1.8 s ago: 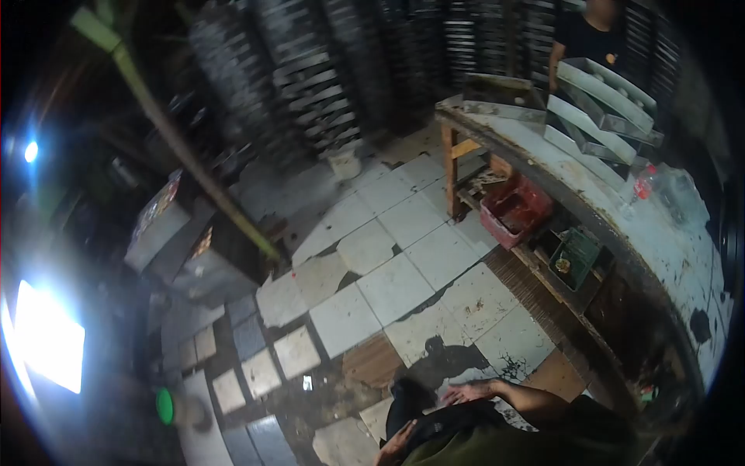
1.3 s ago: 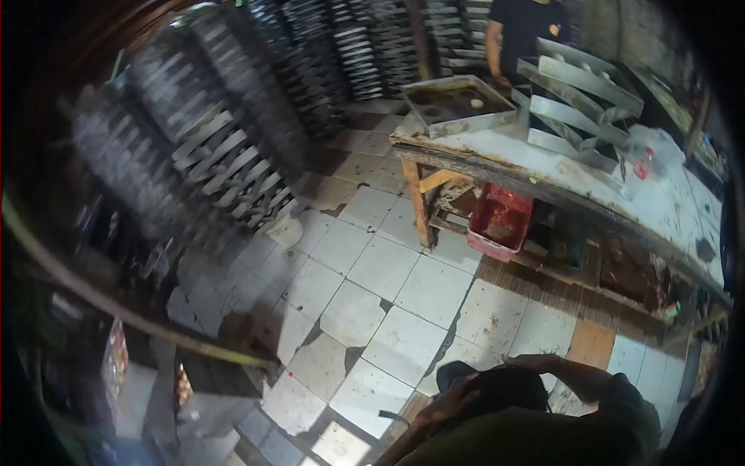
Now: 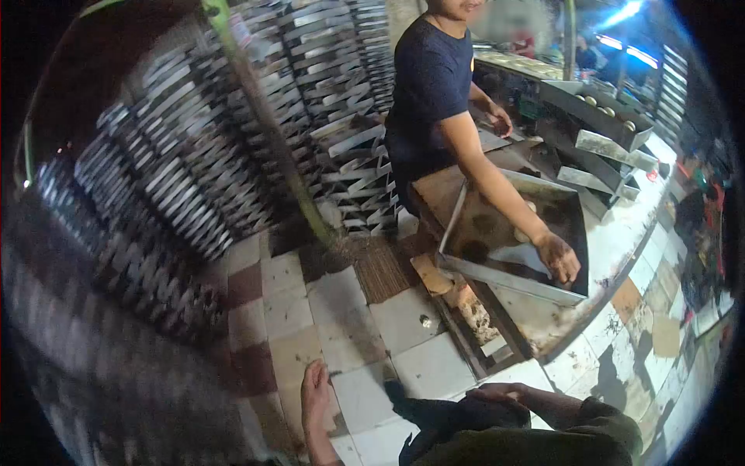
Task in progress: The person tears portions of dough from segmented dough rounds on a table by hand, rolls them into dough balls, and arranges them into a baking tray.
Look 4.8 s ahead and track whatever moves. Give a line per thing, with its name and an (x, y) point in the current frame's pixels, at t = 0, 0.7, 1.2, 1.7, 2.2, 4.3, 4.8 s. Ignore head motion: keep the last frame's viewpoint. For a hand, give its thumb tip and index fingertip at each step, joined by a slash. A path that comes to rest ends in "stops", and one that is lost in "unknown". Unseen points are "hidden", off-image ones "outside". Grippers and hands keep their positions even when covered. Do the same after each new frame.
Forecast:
metal baking tray: (347, 134) (347, 134) (344, 129) (352, 127) hidden hidden (456, 43)
left hand: (328, 367)/(326, 362) (298, 267)/(297, 273) (342, 131)/(349, 134) (371, 123)/(376, 127) (429, 84)/(433, 89) unknown
right hand: (510, 390)/(483, 399) (365, 236)/(365, 244) (386, 131)/(389, 137) (435, 138)/(438, 140) (461, 133)/(463, 138) unknown

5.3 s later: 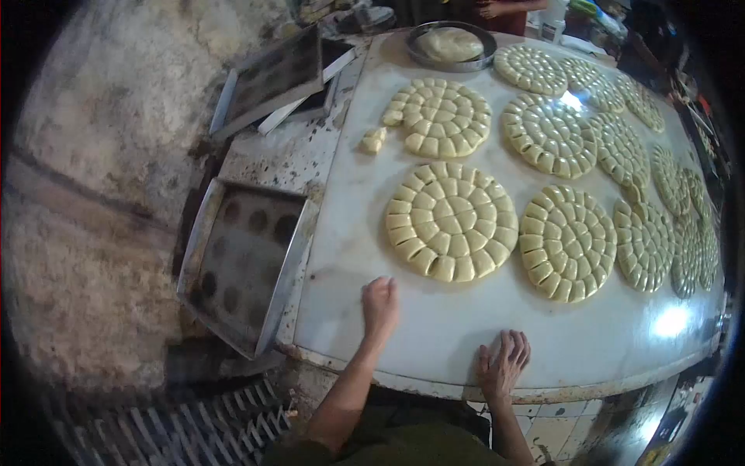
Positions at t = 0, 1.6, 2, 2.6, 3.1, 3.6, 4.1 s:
dough ball: hidden hidden hidden hidden hidden (403, 382) (261, 314)
left hand: (390, 281)/(385, 284) (411, 301)/(399, 297) unknown
right hand: (486, 347)/(505, 331) (491, 325)/(496, 324) unknown

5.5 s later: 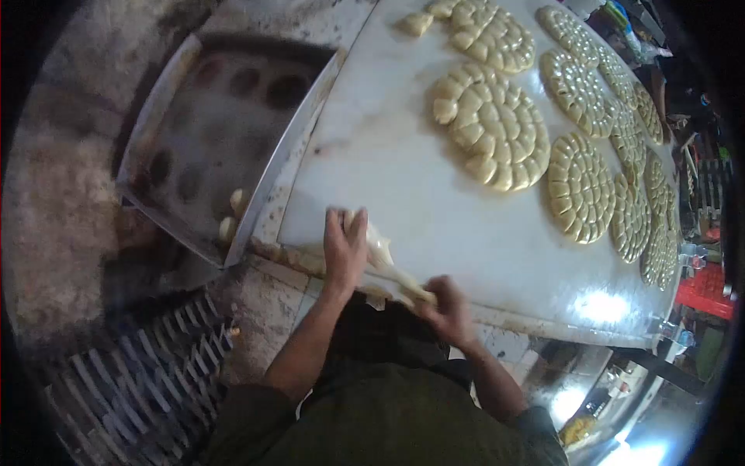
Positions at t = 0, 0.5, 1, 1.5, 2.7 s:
dough ball: (370, 239) hidden hidden hidden (184, 213)
dough ball: (421, 296) hidden hidden hidden (198, 188)
left hand: (363, 206)/(352, 213) (429, 220)/(418, 217) (443, 221)/(434, 220) (420, 226)/(415, 219) (192, 180)/(186, 165)
right hand: (427, 297)/(432, 281) (466, 252)/(471, 246) (474, 259)/(475, 258) (479, 265)/(475, 266) (388, 237)/(401, 215)

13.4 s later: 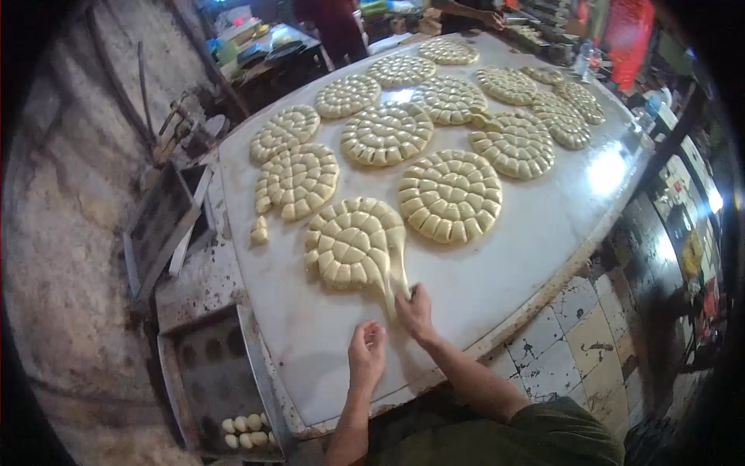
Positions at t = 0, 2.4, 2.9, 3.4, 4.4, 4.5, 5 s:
dough ball: hidden hidden hidden hidden (207, 447) (219, 437) (216, 438)
dough ball: (402, 289) hidden hidden hidden (216, 424) stops

